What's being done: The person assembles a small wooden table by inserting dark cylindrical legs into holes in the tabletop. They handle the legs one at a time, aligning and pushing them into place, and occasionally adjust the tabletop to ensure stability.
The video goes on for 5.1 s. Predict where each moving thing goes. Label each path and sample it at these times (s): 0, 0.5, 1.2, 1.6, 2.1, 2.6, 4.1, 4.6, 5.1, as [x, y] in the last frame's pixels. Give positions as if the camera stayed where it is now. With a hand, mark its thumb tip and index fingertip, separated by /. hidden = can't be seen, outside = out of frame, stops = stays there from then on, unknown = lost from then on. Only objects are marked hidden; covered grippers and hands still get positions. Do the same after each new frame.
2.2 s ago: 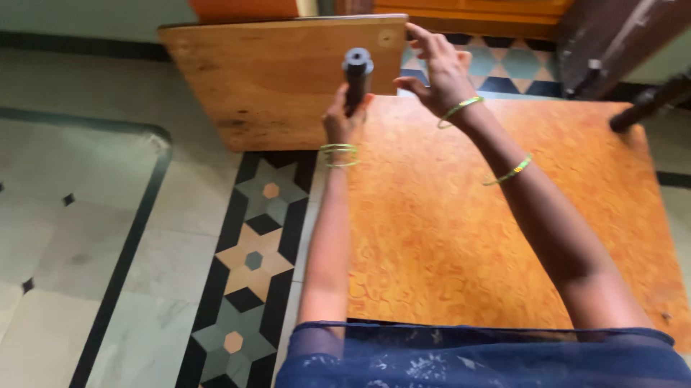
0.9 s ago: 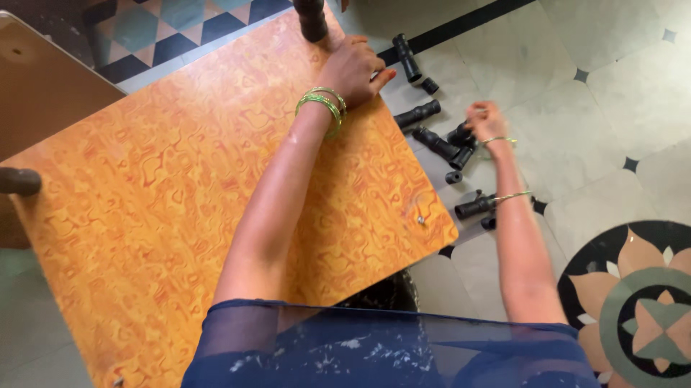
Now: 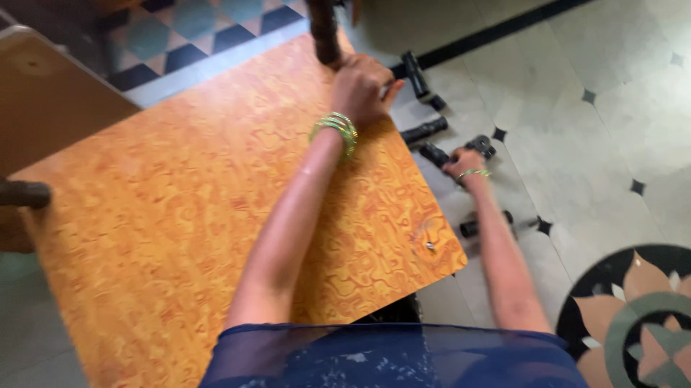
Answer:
short black leg cap: [426, 152] [379, 76] outside outside [290, 5] outside outside [288, 2] [296, 2]
left hand: [401, 81]/[384, 88] [324, 58]/[290, 43] [339, 70]/[326, 50] [344, 73]/[326, 56] [341, 75]/[326, 59] stops
right hand: [442, 167]/[450, 155] [390, 84]/[396, 42] [335, 3]/outside [332, 16]/outside [339, 18]/outside [327, 9]/outside [323, 14]/outside [345, 12]/outside [328, 20]/outside

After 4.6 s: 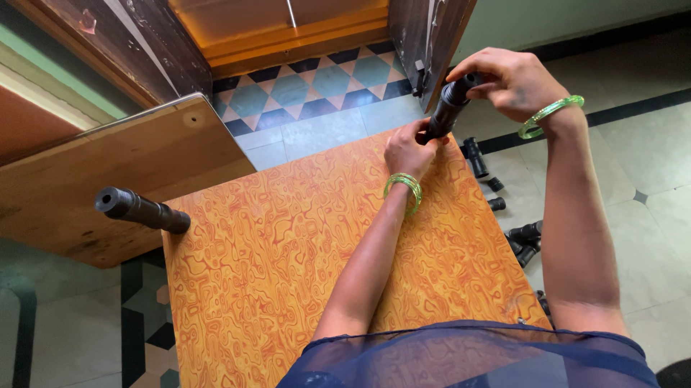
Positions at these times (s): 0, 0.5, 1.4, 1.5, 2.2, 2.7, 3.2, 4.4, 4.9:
right hand: [477, 91]/[453, 76] [458, 96]/[455, 70] [468, 90]/[460, 64] [465, 92]/[462, 65] [465, 96]/[463, 59] [470, 94]/[469, 67] [469, 90]/[460, 66] [465, 94]/[471, 65] [464, 91]/[472, 54]

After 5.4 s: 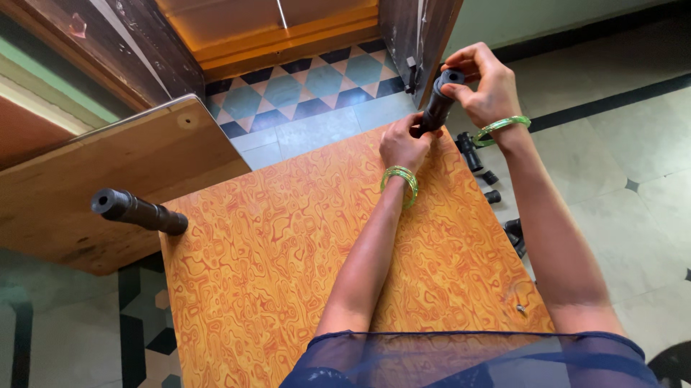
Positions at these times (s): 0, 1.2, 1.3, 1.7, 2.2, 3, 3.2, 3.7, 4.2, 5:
black cylindrical leg segment: [492, 196] [492, 196] [492, 196] [492, 196] [482, 206] [505, 169] [554, 152] [310, 224] [170, 265] [82, 223]
left hand: [432, 132]/[424, 117] [434, 128]/[418, 119] [438, 129]/[421, 120] [433, 137]/[413, 120] [433, 143]/[411, 123] [452, 138]/[432, 117] [456, 145]/[434, 115] [307, 191]/[338, 181] [194, 252]/[178, 234] [202, 234]/[168, 233]
right hand: [446, 87]/[451, 61] [442, 85]/[439, 66] [443, 85]/[441, 66] [485, 119]/[498, 94] [479, 219]/[487, 200] [500, 174]/[502, 161] [536, 161]/[550, 139] [340, 246]/[307, 250] [213, 278]/[198, 255] [140, 232]/[112, 205]

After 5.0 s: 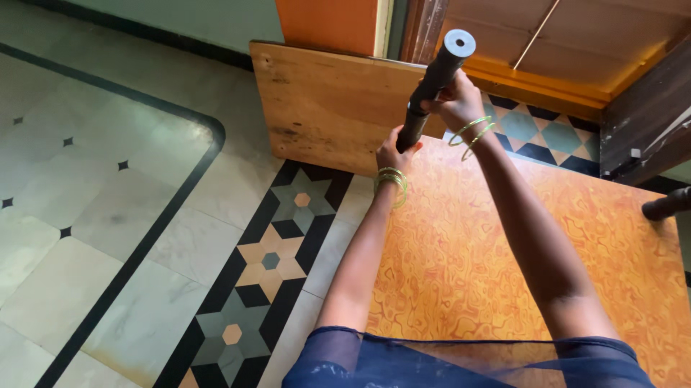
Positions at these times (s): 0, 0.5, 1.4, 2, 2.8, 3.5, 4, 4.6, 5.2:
black cylindrical leg segment: [443, 69] [441, 59] [436, 60] [438, 62] [434, 66] [438, 64] [436, 64] [429, 66] [414, 59]
right hand: [424, 106]/[432, 76] [426, 107]/[442, 63] [427, 101]/[441, 72] [423, 104]/[442, 74] [423, 99]/[439, 70] [430, 100]/[440, 72] [429, 102]/[451, 65] [427, 98]/[438, 75] [446, 143]/[462, 130]

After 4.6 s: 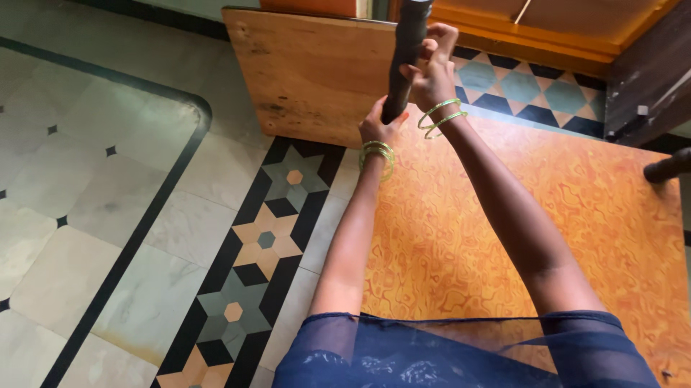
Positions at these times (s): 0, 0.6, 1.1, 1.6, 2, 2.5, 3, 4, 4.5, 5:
black cylindrical leg segment: [410, 32] [395, 20] stops
black cylindrical leg segment: hidden hidden hidden [633, 223] [633, 223] [633, 223] [633, 223] outside outside outside
left hand: [408, 112]/[389, 94] [401, 106]/[384, 94] [386, 104]/[364, 93] [600, 172]/[595, 157] [675, 208]/[659, 205] outside/[667, 210] outside/[676, 205] outside/[673, 206] outside [673, 169]/[657, 149]
right hand: [409, 68]/[420, 43] [433, 116]/[449, 101] [456, 137]/[464, 127] outside outside [594, 295]/[616, 286] [602, 245]/[633, 234] [585, 247]/[596, 243] outside outside

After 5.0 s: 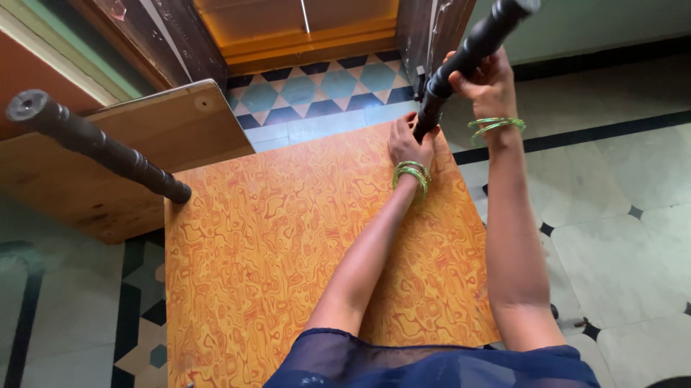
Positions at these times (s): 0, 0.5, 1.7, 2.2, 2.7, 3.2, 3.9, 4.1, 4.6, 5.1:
black cylindrical leg segment: [486, 39] [461, 38] [455, 52] [452, 52] [458, 46] [460, 46] [451, 46] [451, 47] [451, 53] [445, 52]
left hand: [433, 127]/[413, 116] [424, 131]/[415, 112] [426, 139]/[414, 115] [421, 143]/[412, 118] [418, 142]/[414, 124] stops
right hand: [447, 78]/[465, 46] [423, 83]/[457, 49] [426, 85]/[448, 54] [440, 94]/[433, 52] [435, 91]/[440, 54] [422, 80]/[460, 50] [431, 91]/[443, 47] [428, 87]/[449, 45] [430, 86]/[450, 52] [429, 80]/[439, 44]

